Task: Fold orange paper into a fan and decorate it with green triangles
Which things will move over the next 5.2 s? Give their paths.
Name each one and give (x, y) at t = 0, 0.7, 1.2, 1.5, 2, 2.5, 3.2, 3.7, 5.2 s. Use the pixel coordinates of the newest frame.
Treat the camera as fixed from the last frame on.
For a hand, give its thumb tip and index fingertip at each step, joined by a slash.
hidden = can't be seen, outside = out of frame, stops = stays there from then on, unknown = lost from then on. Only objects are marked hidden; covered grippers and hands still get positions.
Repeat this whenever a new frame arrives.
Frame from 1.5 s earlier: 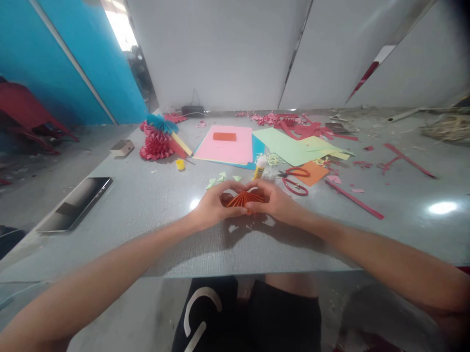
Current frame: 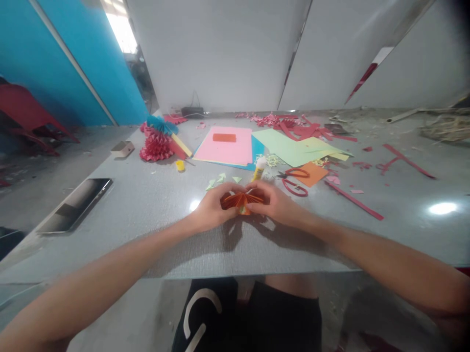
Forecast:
orange paper fan: (243, 201) (239, 201) (235, 209) (236, 210) (238, 212) (241, 216) (244, 214) (232, 208) hidden
left hand: (239, 209)/(244, 195) (236, 187)/(234, 186) (235, 190)/(236, 185) (235, 189)/(237, 185) (236, 190)/(240, 187) (240, 196)/(241, 190) (241, 195)/(238, 185) (234, 185)/(231, 179) unknown
right hand: (244, 206)/(244, 194) (246, 196)/(238, 194) (245, 207)/(239, 202) (245, 207)/(239, 202) (245, 205)/(239, 203) (244, 206)/(239, 207) (243, 204)/(241, 211) (243, 200)/(243, 209) (245, 208)/(241, 212)

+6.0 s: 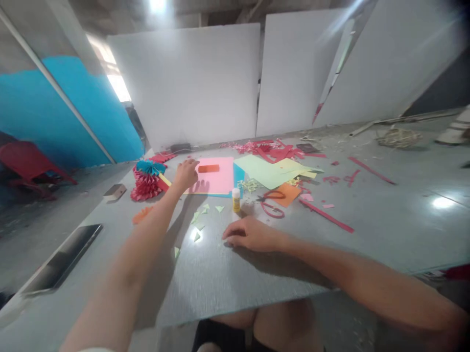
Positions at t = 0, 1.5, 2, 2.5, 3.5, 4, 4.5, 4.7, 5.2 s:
small green paper triangle: hidden hidden hidden hidden (205, 216) (212, 217) stops
right hand: (229, 242)/(222, 243) (227, 239)/(222, 241) (226, 234)/(223, 236) (222, 220)/(218, 210) (223, 227)/(220, 227) (214, 221)/(213, 219) (217, 219)/(218, 215) (217, 216)/(217, 215) (212, 216)/(217, 215)

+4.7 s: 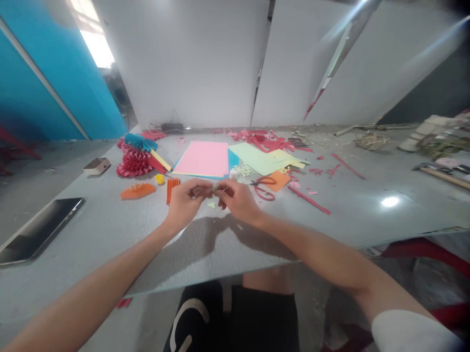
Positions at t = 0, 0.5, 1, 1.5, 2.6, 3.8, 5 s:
left hand: (212, 193)/(212, 187) (215, 192)/(213, 188) (215, 194)/(216, 191) (220, 197)/(221, 192) (217, 197)/(224, 187) (215, 193)/(215, 192) (215, 189)/(216, 189)

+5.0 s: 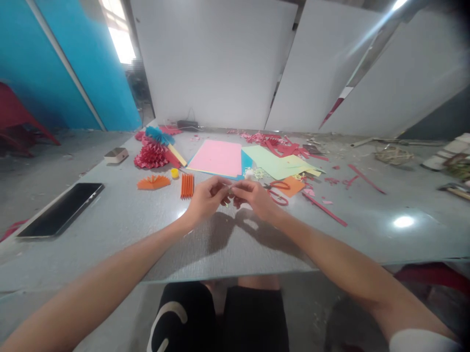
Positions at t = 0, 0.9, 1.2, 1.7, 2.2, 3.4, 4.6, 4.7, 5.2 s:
small green paper triangle: (231, 189) (231, 191) (230, 192) (229, 191) (229, 191) (230, 200) (230, 198) stops
left hand: (231, 187)/(231, 187) (230, 191)/(233, 188) stops
right hand: (230, 189)/(230, 192) (229, 193)/(231, 194) (228, 194)/(231, 196) (228, 193)/(229, 197) (230, 185)/(231, 195) (229, 197)/(233, 203) stops

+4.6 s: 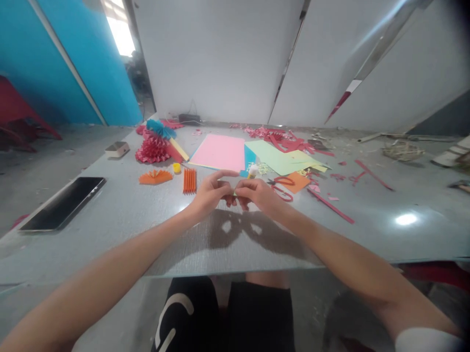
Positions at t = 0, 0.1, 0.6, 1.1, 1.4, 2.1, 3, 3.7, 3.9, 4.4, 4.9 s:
small green paper triangle: (234, 194) (234, 193) (234, 192) (235, 194) (234, 192) (234, 188) (238, 185) stops
left hand: (235, 192)/(239, 177) (235, 192)/(239, 177) (234, 190)/(237, 178) (233, 192)/(237, 180) (233, 190)/(237, 178) (236, 186)/(237, 182) (241, 187)/(239, 186) (239, 186)/(236, 185) (240, 183)/(237, 184) (238, 185)/(235, 183) (235, 187)/(234, 187)
right hand: (235, 193)/(239, 201) (235, 192)/(239, 201) (235, 191)/(240, 198) (237, 193)/(242, 201) (236, 191)/(243, 199) (233, 185)/(238, 193) (235, 181)/(240, 188) (236, 183)/(239, 185) (237, 183)/(240, 182) (236, 186)/(239, 186) (235, 182)/(239, 187)

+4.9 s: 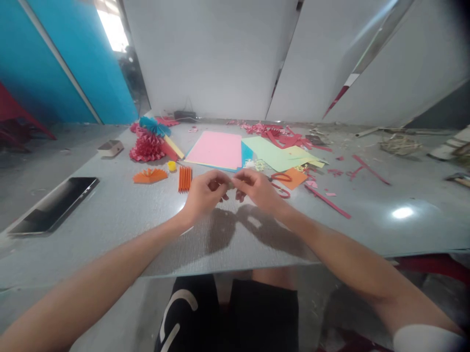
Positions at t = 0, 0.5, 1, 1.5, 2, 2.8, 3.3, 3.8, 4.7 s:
small green paper triangle: (231, 182) (231, 184) (230, 181) (230, 182) (231, 182) (229, 186) (230, 188) stops
left hand: (230, 184)/(229, 184) (233, 182)/(230, 181) (231, 183)/(231, 181) (232, 183)/(230, 180) (232, 184)/(230, 181) (230, 185)/(232, 183) (232, 189)/(235, 186) (230, 191)/(234, 187) (228, 194)/(235, 191)
right hand: (229, 180)/(234, 185) (229, 184)/(234, 184) (230, 183)/(231, 186) (231, 182)/(234, 184) (232, 181)/(233, 186) (228, 187)/(230, 197) (229, 192)/(230, 201) (226, 185)/(228, 203) (228, 195)/(228, 204)

